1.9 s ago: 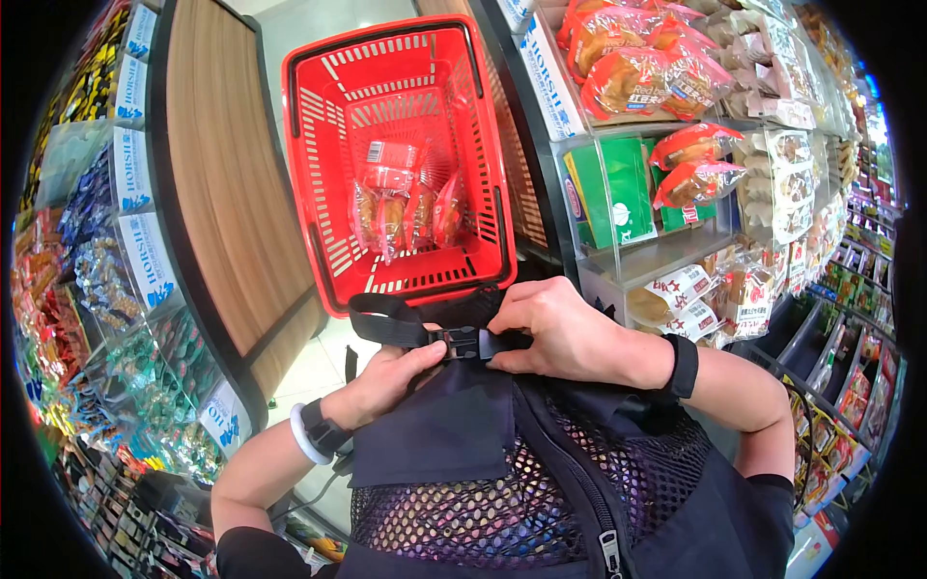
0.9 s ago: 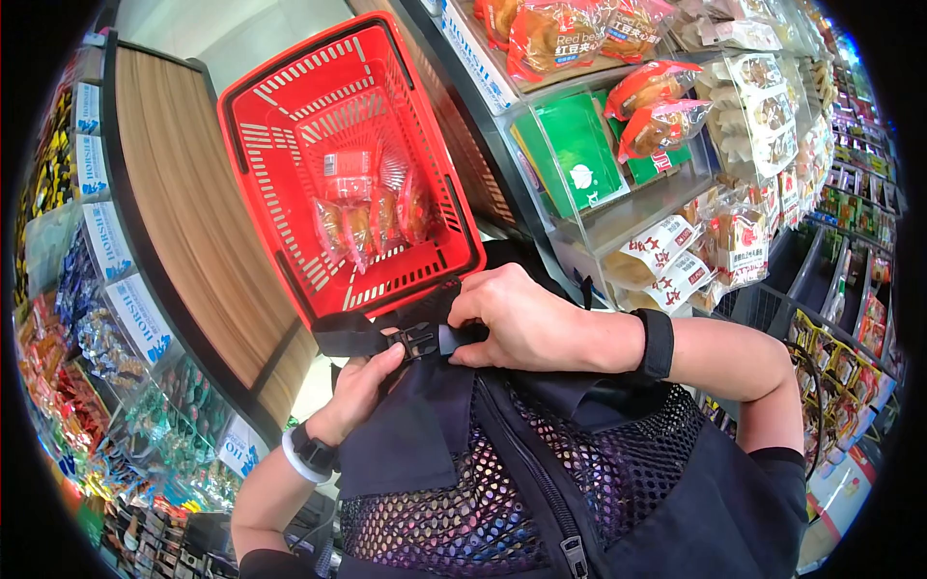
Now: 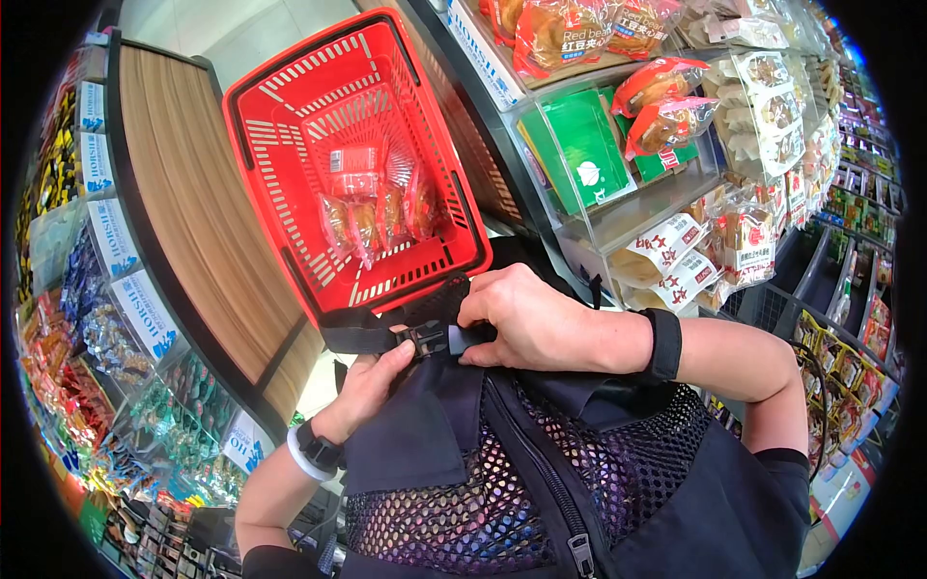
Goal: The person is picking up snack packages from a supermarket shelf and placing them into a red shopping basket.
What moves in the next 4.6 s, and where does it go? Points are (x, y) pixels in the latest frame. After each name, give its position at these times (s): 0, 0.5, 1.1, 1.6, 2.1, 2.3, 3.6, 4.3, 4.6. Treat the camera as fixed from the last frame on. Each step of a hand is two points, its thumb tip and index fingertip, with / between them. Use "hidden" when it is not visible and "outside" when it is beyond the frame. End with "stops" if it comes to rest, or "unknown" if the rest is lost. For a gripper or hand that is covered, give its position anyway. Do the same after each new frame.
red bean bun packet: (669, 126) (669, 126) (669, 126) (665, 125) (665, 136) (658, 119) (381, 144) (366, 148) (374, 149)
red bean bun packet: (355, 169) (355, 169) (355, 169) (355, 169) (355, 169) (355, 169) (341, 164) (321, 171) (307, 176)
left hand: (408, 338)/(424, 325) (421, 348)/(431, 347) (443, 350)/(450, 363) (396, 366)/(399, 339) (386, 403)/(386, 367) (363, 385)/(368, 371) (368, 158)/(369, 163) (335, 170)/(331, 169) (326, 195)/(326, 180)
right hand: (477, 356)/(476, 326) (475, 361)/(480, 336) (479, 369)/(460, 330) (655, 149)/(656, 110) (696, 140)/(698, 114) (717, 137)/(718, 97) (378, 141)/(359, 128) (361, 193)/(344, 188) (397, 430)/(384, 426)

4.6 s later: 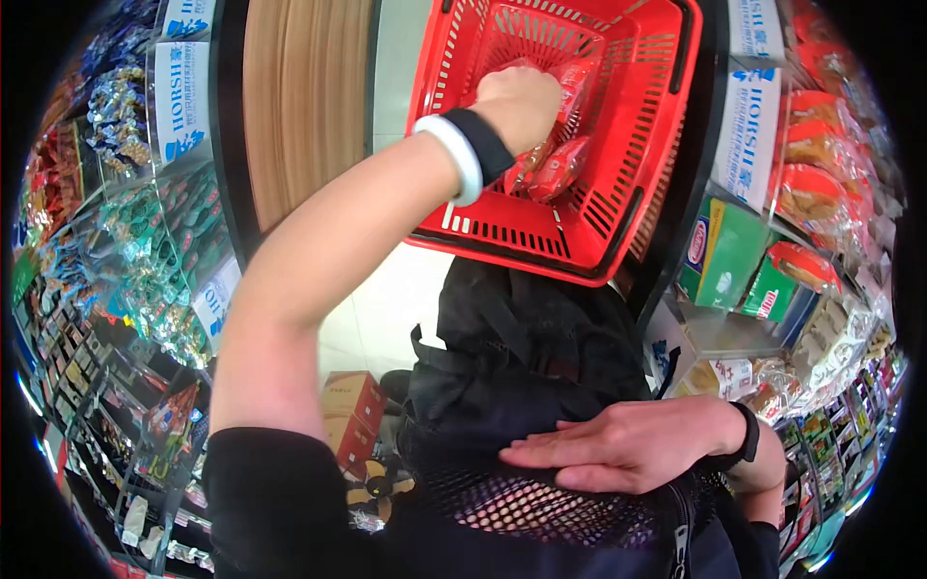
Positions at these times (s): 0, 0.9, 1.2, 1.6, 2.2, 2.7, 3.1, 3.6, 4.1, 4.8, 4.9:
left hand: (528, 113)/(533, 95) (523, 354)/(505, 330) (494, 411)/(477, 383) (507, 412)/(491, 399) (503, 409)/(489, 397) (521, 382)/(524, 361) (515, 370)/(516, 359) (503, 382)/(506, 376) (471, 418)/(474, 410) (628, 284)/(644, 271) (652, 284)/(668, 269)
right hand: (567, 485)/(517, 453) (596, 547)/(568, 513) (620, 454)/(626, 439) (578, 399)/(587, 351) (634, 350)/(648, 351) (640, 350)/(646, 340) (640, 355)/(645, 345) (640, 385)/(670, 332) (641, 430)/(640, 411) (813, 289)/(826, 277) (826, 287)/(840, 274)

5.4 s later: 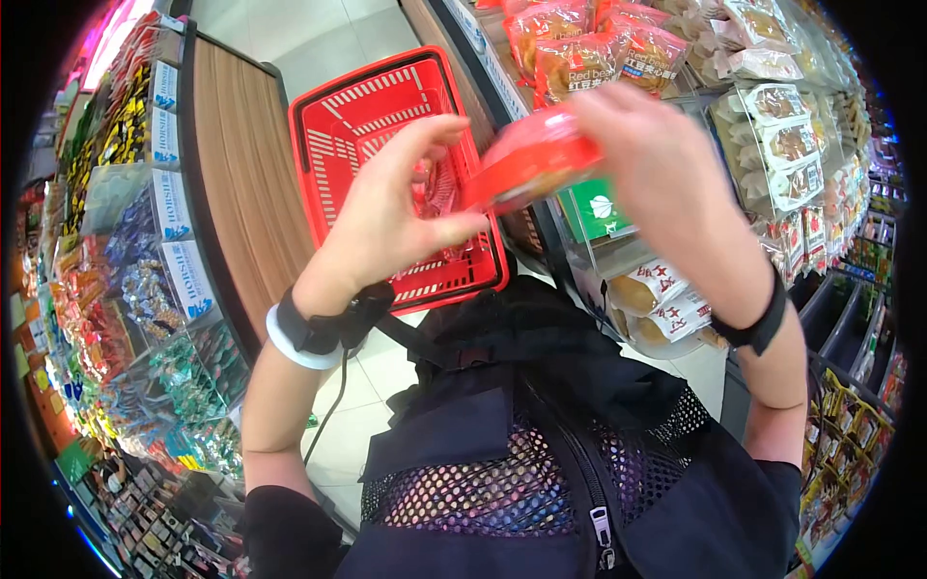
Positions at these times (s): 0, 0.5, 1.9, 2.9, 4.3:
red bean bun packet: (533, 159) (387, 176) (387, 187) (350, 167) (355, 172)
red bean bun packet: (577, 68) (577, 68) (577, 68) (577, 105) (449, 165)
left hand: (477, 208)/(463, 127) (366, 159)/(368, 148) (425, 188)/(430, 163) (380, 161)/(369, 137) (421, 163)/(419, 166)
right hand: (596, 139)/(591, 120) (535, 186)/(525, 149) (637, 130)/(635, 96) (610, 115)/(622, 107) (467, 184)/(460, 171)

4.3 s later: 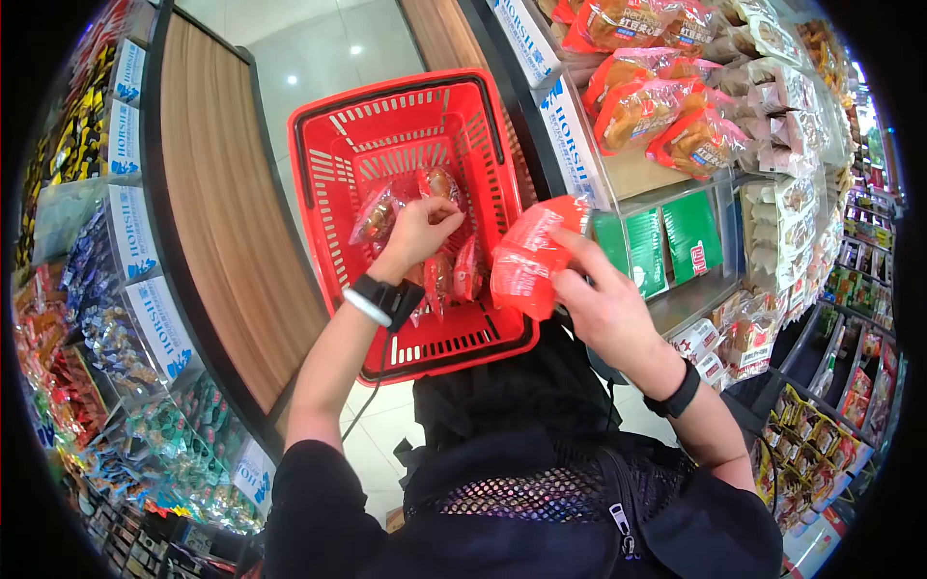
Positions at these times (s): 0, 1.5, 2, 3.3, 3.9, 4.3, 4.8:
red bean bun packet: (377, 216) hidden hidden (362, 232) (367, 229) (381, 222) (376, 225)
red bean bun packet: (539, 256) (413, 167) (404, 158) (376, 170) stops
red bean bun packet: (698, 143) (698, 143) (698, 143) (698, 143) (698, 143) (695, 137) (726, 141)
left hand: (461, 215)/(453, 214) (425, 207)/(408, 196) (414, 170)/(418, 153) (374, 199)/(373, 190) (395, 216)/(394, 188) (389, 216)/(385, 194) (412, 252)/(411, 233)
right hand: (567, 289)/(568, 280) (628, 311)/(630, 294) (630, 294)/(618, 267) (657, 522)/(623, 499) (632, 436)/(624, 428) (726, 173)/(744, 135) (749, 157)/(750, 143)

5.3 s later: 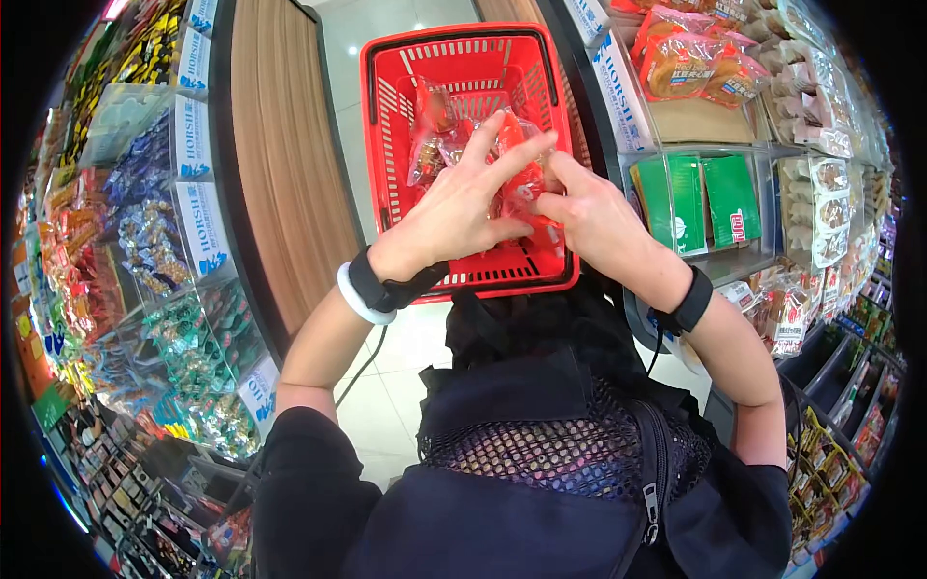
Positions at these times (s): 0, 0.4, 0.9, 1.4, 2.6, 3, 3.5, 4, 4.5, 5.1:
red shopping basket: (469, 159) (469, 159) (469, 159) (469, 159) (485, 155) (471, 161) (476, 178) (473, 111) (465, 112) (463, 117)
red bean bun packet: (521, 174) (474, 119) (472, 113) (451, 62) stops
red bean bun packet: (681, 68) (681, 68) (681, 68) (681, 68) (678, 77) (671, 82) (673, 76) (670, 80) (515, 19) (486, 44)
left hand: (527, 221)/(542, 119) (452, 118)/(468, 106) (459, 131)/(471, 115) (520, 162)/(510, 145) (409, 224)/(418, 193) (398, 248)/(401, 212) (405, 270)/(411, 246) (415, 198)/(425, 197) (409, 212)/(421, 198) (409, 217)/(419, 194)
right hand: (556, 208)/(564, 208) (555, 254)/(535, 225) (619, 305)/(613, 280) (625, 300)/(621, 274) (696, 77)/(702, 55) (680, 78)/(694, 54) (677, 74)/(689, 47) (678, 75)/(692, 49) outside (496, 43)/(493, 39)

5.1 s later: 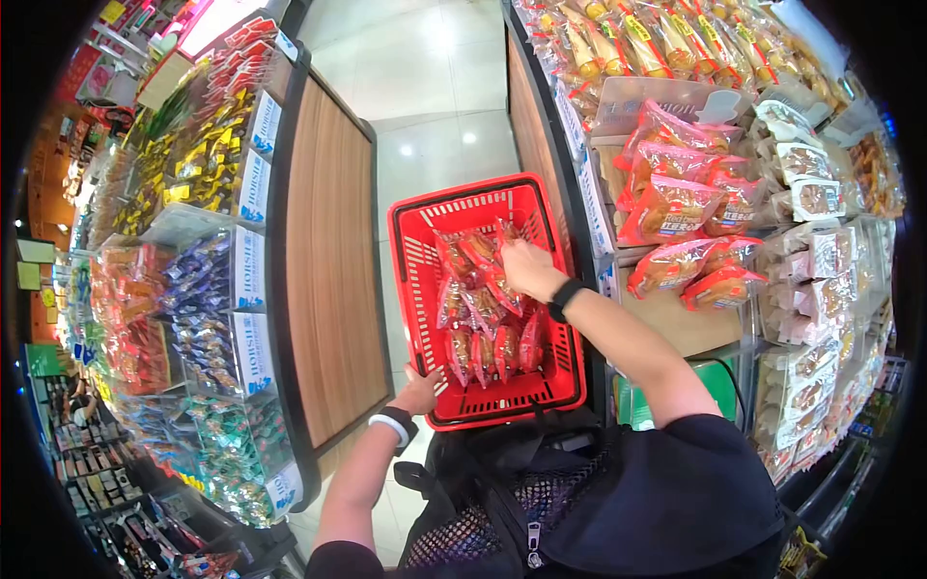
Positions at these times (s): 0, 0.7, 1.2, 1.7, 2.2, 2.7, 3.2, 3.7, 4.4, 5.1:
red bean bun packet: (668, 266) (663, 278) (663, 298) (670, 291) (507, 346) (502, 371) (497, 363) (492, 375) hidden hidden
red bean bun packet: (669, 211) (669, 211) (675, 223) (458, 311) (470, 364) hidden hidden hidden (448, 365) (448, 365)
red bean bun packet: (721, 288) (721, 288) (721, 288) (721, 288) (721, 288) (721, 288) (711, 300) (523, 364) stops
red bean bun packet: (729, 253) (729, 253) (729, 253) (729, 253) (729, 253) (729, 253) (729, 253) (729, 253) (729, 253) (655, 340)
left hand: (427, 392)/(438, 372) (602, 290)/(616, 256) (655, 206)/(651, 197) (454, 322)/(448, 319) (463, 378)/(441, 328) (484, 380)/(506, 360) (476, 380)/(484, 363) (478, 364)/(488, 346) (494, 392)/(523, 377) (507, 401)/(523, 379)
right hand: (513, 263)/(513, 254) (677, 284)/(674, 278) (663, 312)/(682, 306) (689, 298)/(697, 269) (524, 343)/(505, 333) (520, 380)/(512, 375) (728, 296)/(735, 284) (523, 357)/(525, 356) (595, 313)/(588, 299) (662, 361)/(670, 360)

